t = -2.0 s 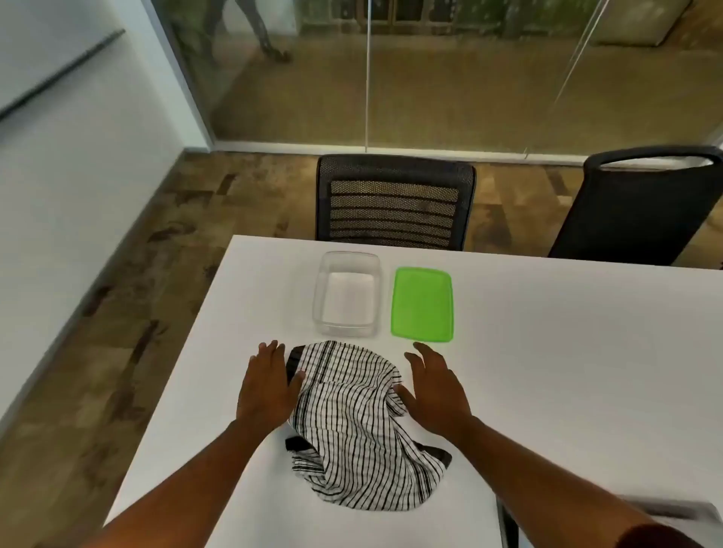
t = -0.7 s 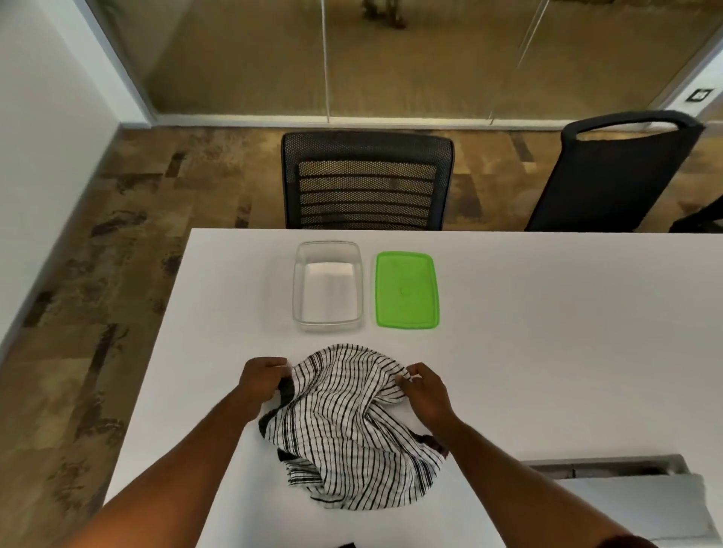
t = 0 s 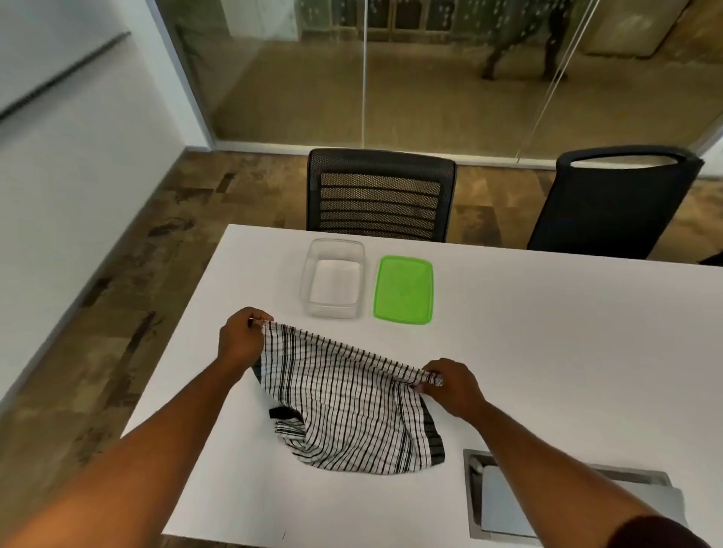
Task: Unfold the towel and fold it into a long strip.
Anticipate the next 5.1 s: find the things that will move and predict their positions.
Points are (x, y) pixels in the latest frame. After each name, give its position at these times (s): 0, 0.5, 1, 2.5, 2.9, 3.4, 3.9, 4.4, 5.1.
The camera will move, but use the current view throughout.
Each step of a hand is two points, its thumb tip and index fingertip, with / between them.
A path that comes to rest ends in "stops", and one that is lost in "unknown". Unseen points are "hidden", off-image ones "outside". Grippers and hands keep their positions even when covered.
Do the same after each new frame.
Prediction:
black and white checkered towel: (348, 401) (335, 390) (307, 375) (313, 372) (318, 371) (320, 374) (319, 376) (328, 352) (288, 301)
left hand: (251, 326)/(269, 323) (217, 324)/(232, 318) (205, 293)/(211, 310) (313, 288)/(321, 277) (322, 294)/(337, 279) (328, 291)/(336, 283) (331, 303)/(324, 278) (275, 295)/(281, 284) (233, 204)/(236, 209)
right hand: (416, 385)/(423, 376) (426, 338)/(428, 338) (386, 312)/(371, 320) (322, 293)/(321, 284) (342, 280)/(343, 279) (343, 280)/(343, 280) (343, 279)/(340, 279) (390, 255)/(386, 254) (409, 209)/(401, 206)

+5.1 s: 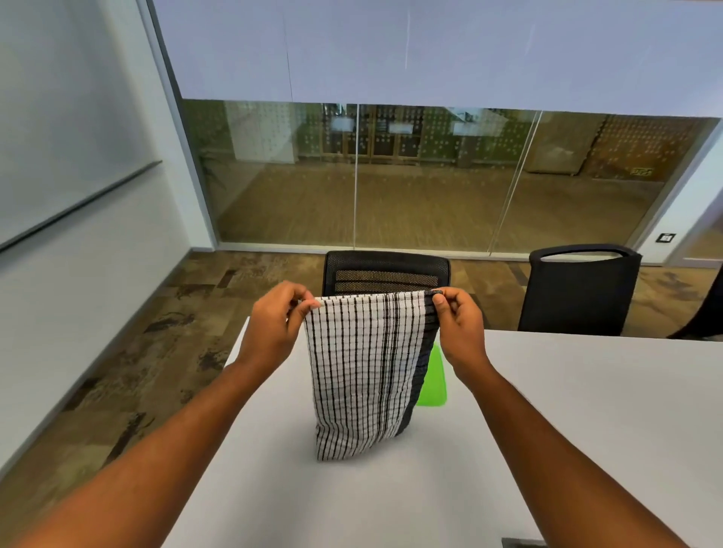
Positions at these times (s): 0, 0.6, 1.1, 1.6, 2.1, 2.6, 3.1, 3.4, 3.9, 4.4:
black and white checkered towel: (367, 371) (381, 375) (376, 419) (391, 397) (387, 395) (386, 415) (379, 408) (374, 407) (369, 372) (391, 390)
left hand: (314, 298)/(312, 302) (303, 294)/(313, 301) (317, 320)/(328, 317) (326, 352)/(377, 348) (323, 352)/(369, 327) (365, 346)/(365, 304) (368, 343)/(370, 299) (367, 347)/(372, 297) (362, 333)/(383, 291) (395, 316)/(389, 279)
right hand: (437, 298)/(432, 296) (439, 302)/(424, 308) (440, 309)/(427, 318) (441, 302)/(430, 307) (435, 310)/(427, 312) (392, 341)/(392, 329) (372, 353)/(379, 343) (369, 354)/(376, 344) (396, 328)/(402, 304) (387, 315)/(383, 312)

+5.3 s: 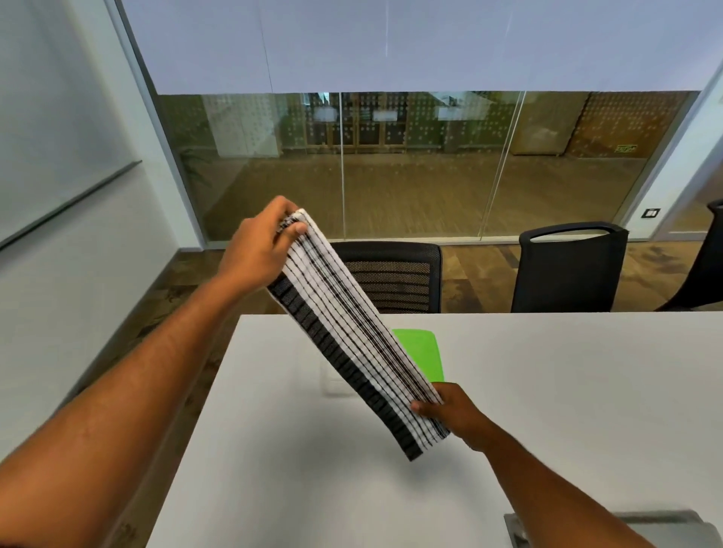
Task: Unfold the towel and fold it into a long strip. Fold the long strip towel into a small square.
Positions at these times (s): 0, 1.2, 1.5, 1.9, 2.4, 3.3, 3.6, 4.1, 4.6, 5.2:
black and white checkered towel: (356, 333) (355, 473) (362, 479) (361, 483) (360, 484) (360, 484) (360, 484) (364, 486) (350, 472) (333, 480)
left hand: (303, 220)/(302, 220) (246, 454)/(241, 465) (259, 458)/(255, 467) (262, 475)/(247, 469) (344, 492)/(345, 454) (307, 496)/(289, 455) (327, 494)/(317, 453) (364, 498)/(362, 461) (366, 500)/(364, 462) (351, 501)/(344, 461)
right hand: (410, 406)/(409, 401) (459, 438)/(462, 448) (464, 448)/(470, 457) (453, 462)/(469, 450) (355, 483)/(354, 450) (417, 488)/(437, 449) (441, 475)/(469, 460) (444, 474)/(466, 478) (411, 467)/(418, 455) (356, 482)/(372, 468)

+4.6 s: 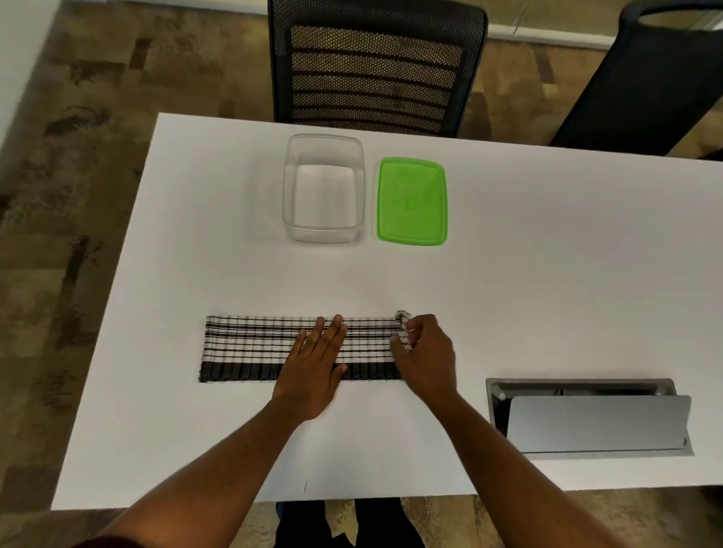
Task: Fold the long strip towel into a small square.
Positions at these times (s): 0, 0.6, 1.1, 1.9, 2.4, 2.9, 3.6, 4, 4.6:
black and white checkered towel: (322, 348) (301, 350) (295, 350) (304, 353) (304, 353) (312, 360) (341, 361) (346, 359) (348, 358)
left hand: (340, 363)/(339, 326) (322, 365)/(315, 324) (320, 365)/(315, 325) (343, 365)/(341, 325) (237, 363)/(215, 335) (240, 348)/(224, 346) (308, 339)/(292, 331) (330, 346)/(328, 334) (337, 367)/(342, 331)
right hand: (397, 341)/(408, 329) (328, 350)/(349, 333) (328, 341)/(339, 330) (359, 361)/(375, 320) (382, 352)/(403, 320) (379, 347)/(406, 342) (386, 348)/(407, 343) (388, 348)/(407, 344) (389, 348)/(407, 337)

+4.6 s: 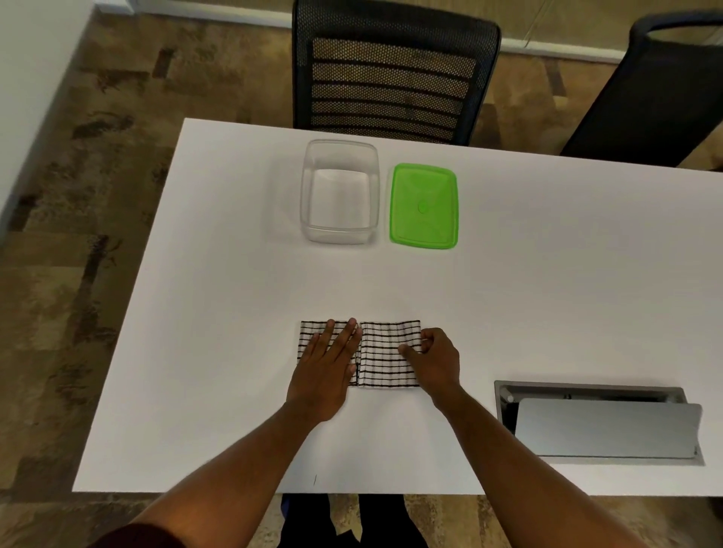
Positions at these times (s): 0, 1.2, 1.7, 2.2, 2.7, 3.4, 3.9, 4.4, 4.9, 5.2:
black and white checkered towel: (360, 354) (335, 352) (319, 360) (323, 358) (317, 363) (317, 363) (317, 363) (317, 363) (317, 363) (322, 359)
left hand: (349, 364)/(354, 328) (343, 373)/(355, 336) (312, 372)/(313, 347) (304, 375)/(296, 325) (313, 367)/(305, 333) (314, 392)/(296, 341) (313, 393)/(296, 342) (313, 392)/(303, 344) (321, 390)/(312, 345) (315, 365)/(306, 337)
right hand: (400, 346)/(418, 337) (346, 345)/(360, 331) (316, 359)/(323, 340) (295, 370)/(308, 347) (320, 364)/(312, 331) (312, 384)/(321, 336) (306, 399)/(313, 348) (300, 390)/(313, 341) (331, 372)/(341, 330) (346, 356)/(367, 324)

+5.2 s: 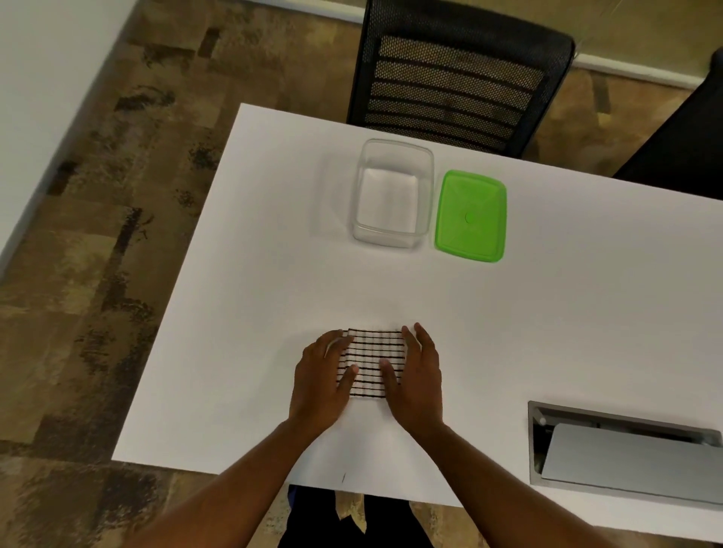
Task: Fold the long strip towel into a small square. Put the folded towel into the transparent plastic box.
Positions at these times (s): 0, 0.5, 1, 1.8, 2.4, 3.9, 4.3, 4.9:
black and white checkered towel: (371, 363) (378, 368) (400, 326) (426, 221) (401, 247) (391, 350) stops
transparent plastic box: (393, 193) (393, 193) (393, 193) (395, 186) (375, 269) (400, 345) (399, 347) (397, 351)
left hand: (354, 365)/(347, 336) (358, 359)/(361, 354) (384, 316)/(384, 305) (379, 222)/(373, 233) (331, 253)/(327, 243) (356, 299)/(345, 323) (352, 297)/(351, 312) (415, 251)/(409, 261)
right hand: (386, 359)/(408, 329) (382, 365)/(378, 358) (401, 323)/(390, 311) (423, 231)/(414, 224) (402, 255)/(389, 243) (408, 356)/(410, 344) (435, 347)/(434, 336) (493, 278)/(488, 281)

